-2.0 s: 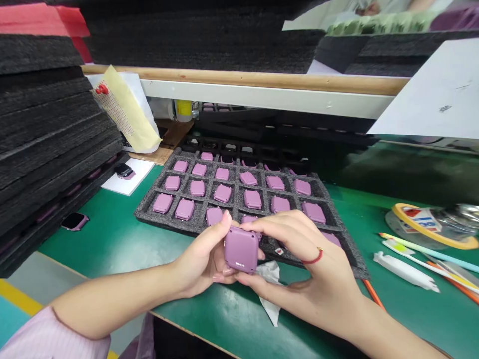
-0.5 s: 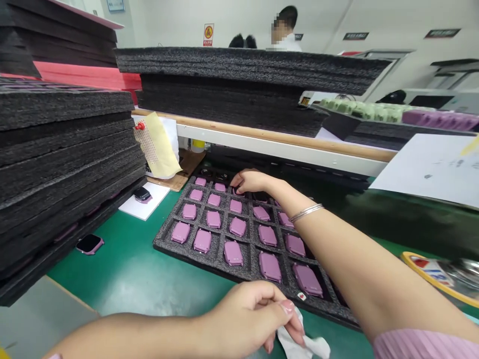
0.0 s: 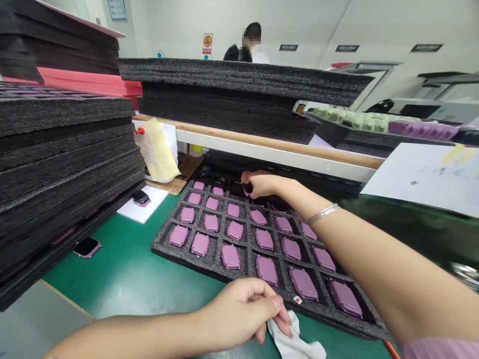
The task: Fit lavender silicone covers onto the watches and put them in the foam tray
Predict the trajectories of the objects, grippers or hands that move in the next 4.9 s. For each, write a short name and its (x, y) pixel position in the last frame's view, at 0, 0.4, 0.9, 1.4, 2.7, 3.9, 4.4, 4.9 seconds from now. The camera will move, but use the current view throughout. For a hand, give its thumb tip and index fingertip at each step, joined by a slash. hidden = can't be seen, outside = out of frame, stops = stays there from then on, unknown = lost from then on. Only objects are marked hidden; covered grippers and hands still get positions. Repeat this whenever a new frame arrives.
stack of lavender smartwatches: (248, 187) (259, 197) (278, 202) (299, 207) (297, 292) (292, 292) (292, 293) (279, 298)
left hand: (289, 300)/(281, 317) (294, 304)/(277, 314) (300, 312)/(280, 319) (297, 310)/(279, 317) (274, 262)/(296, 277) (270, 264)/(283, 264) (270, 263)/(282, 274) (321, 335)/(307, 302)
right hand: (241, 193)/(239, 188) (255, 200)/(252, 194) (273, 204)/(270, 198) (292, 210)/(290, 204) (264, 303)/(291, 244) (265, 300)/(287, 243) (266, 302)/(298, 234) (262, 308)/(287, 252)

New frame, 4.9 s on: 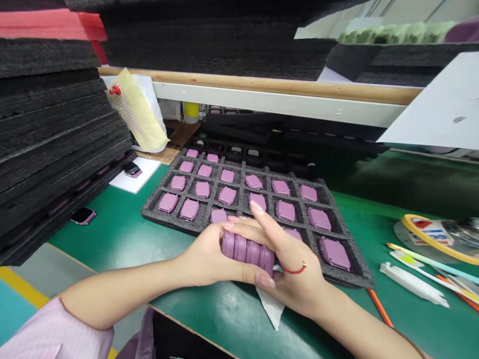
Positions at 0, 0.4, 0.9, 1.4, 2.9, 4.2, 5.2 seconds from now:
stack of lavender smartwatches: (248, 252) (247, 254) (251, 263) (259, 250) (261, 249) (244, 245) (241, 234)
orange plastic stick: (380, 307) (380, 307) (380, 307) (380, 307) (380, 307) (380, 307) outside
left hand: (285, 283)/(280, 255) (279, 280)/(276, 238) (278, 277)/(288, 254) (280, 302)/(271, 215) (260, 245)/(259, 230) (276, 269)/(259, 233) (268, 256)/(249, 223)
right hand: (234, 262)/(254, 206) (291, 234)/(270, 184) (254, 282)/(229, 205) (232, 263)/(267, 187) (239, 255)/(264, 188) (225, 253)/(253, 196) (469, 261)/(452, 242)

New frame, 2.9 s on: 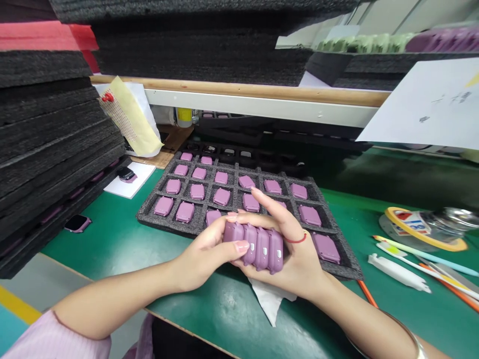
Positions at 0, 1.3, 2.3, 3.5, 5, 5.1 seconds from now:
stack of lavender smartwatches: (254, 246) (238, 244) (236, 234) (233, 239) (240, 238) (240, 238)
orange plastic stick: (367, 293) (367, 293) (458, 266) (285, 242) (281, 297) (282, 296)
left hand: (253, 243)/(252, 228) (269, 265)/(252, 232) (262, 253)/(243, 222) (264, 264)/(246, 234) (256, 264)/(247, 231) (256, 263)/(247, 231)
right hand: (234, 254)/(253, 188) (220, 253)/(244, 196) (445, 249)/(429, 232) (243, 242)/(242, 249) (237, 259)/(235, 273) (238, 258)/(235, 272)

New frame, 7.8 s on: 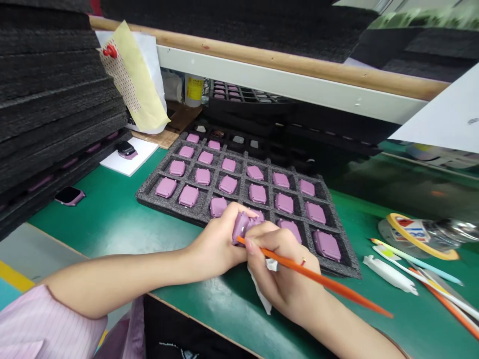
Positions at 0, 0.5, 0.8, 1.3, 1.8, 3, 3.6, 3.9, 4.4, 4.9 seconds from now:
stack of lavender smartwatches: (246, 226) (250, 231) (249, 230) (250, 232) (245, 227) (247, 234) (253, 233) (252, 234) (244, 235) (252, 234)
orange plastic stick: (314, 276) (406, 247) (379, 278) stops
white cloth-wrapped tool: (390, 274) (390, 274) (412, 271) hidden (256, 247) (272, 230) (419, 292) stops
white wiping cloth: (263, 291) (263, 291) (263, 291) (263, 291) (263, 291) (263, 291) (263, 291) (266, 294) (256, 231) (292, 276)
left hand: (268, 254)/(255, 221) (271, 254)/(254, 220) (266, 250)/(253, 220) (269, 257)/(256, 222) (263, 252)/(255, 223) (268, 257)/(253, 223) (274, 260)/(254, 222) (270, 259)/(254, 222) (269, 253)/(248, 224) (277, 260)/(255, 219)
right hand: (251, 241)/(253, 255) (365, 258)/(391, 289) (377, 260)/(382, 266) (276, 246)/(274, 247) (246, 235)/(242, 238) (261, 229)/(258, 234) (367, 261)/(365, 254) (268, 279)/(255, 282) (249, 220)/(246, 223) (285, 251)/(284, 242)

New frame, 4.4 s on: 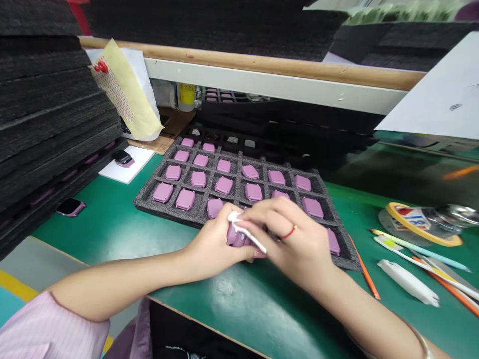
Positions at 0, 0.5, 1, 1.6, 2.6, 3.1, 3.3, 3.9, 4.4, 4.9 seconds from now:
stack of lavender smartwatches: (239, 234) (246, 233) (252, 240) (262, 249) (260, 252) (253, 250) (254, 255) (263, 251) (270, 246) (268, 249)
white wiping cloth: (247, 230) (285, 272) (283, 295) stops
left hand: (263, 251)/(243, 224) (271, 257)/(249, 219) (280, 270)/(255, 218) (287, 290)/(283, 238) (300, 303)/(289, 248) (280, 283)/(263, 228) (270, 276)/(271, 235) (268, 274)/(271, 223) (280, 261)/(270, 218) (295, 299)/(289, 239)
right hand: (241, 220)/(237, 223) (279, 248)/(278, 239) (232, 250)/(251, 192) (238, 264)/(260, 187) (237, 280)/(258, 191) (307, 241)/(277, 179) (289, 204)/(241, 195) (232, 268)/(260, 180) (242, 256)/(286, 179) (240, 268)/(286, 184)

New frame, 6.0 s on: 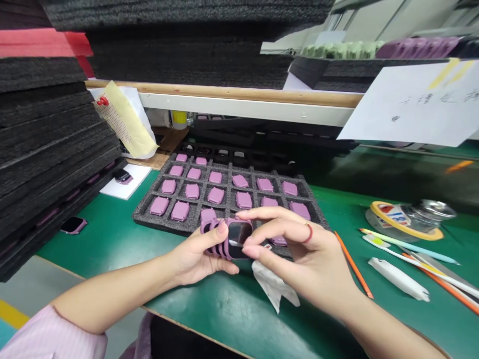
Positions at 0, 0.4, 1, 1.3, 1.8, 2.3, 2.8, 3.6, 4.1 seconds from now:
stack of lavender smartwatches: (226, 239) (228, 243) (228, 245) (227, 245) (218, 241) (214, 243) (218, 233) (223, 240) (223, 240)
lavender smartwatch: hidden hidden hidden hidden hidden (238, 240) (247, 190) (276, 171) (276, 171)
clear screen film: (240, 235) (234, 208) (268, 203) (244, 256) hidden hidden hidden hidden (251, 216)
left hand: (229, 224)/(247, 234) (222, 226)/(252, 238) (219, 224)/(252, 232) (221, 228)/(247, 233) (230, 231)/(242, 235) (224, 220)/(254, 241) (237, 220)/(239, 223) (227, 210)/(240, 237) (227, 214)/(246, 232)
right hand: (245, 242)/(252, 247) (237, 275)/(245, 220) (270, 253)/(282, 221) (288, 288)/(247, 279) (228, 269)/(223, 225) (234, 255)/(236, 215) (244, 196)/(242, 177) (233, 248)/(235, 227) (267, 210)/(269, 221)

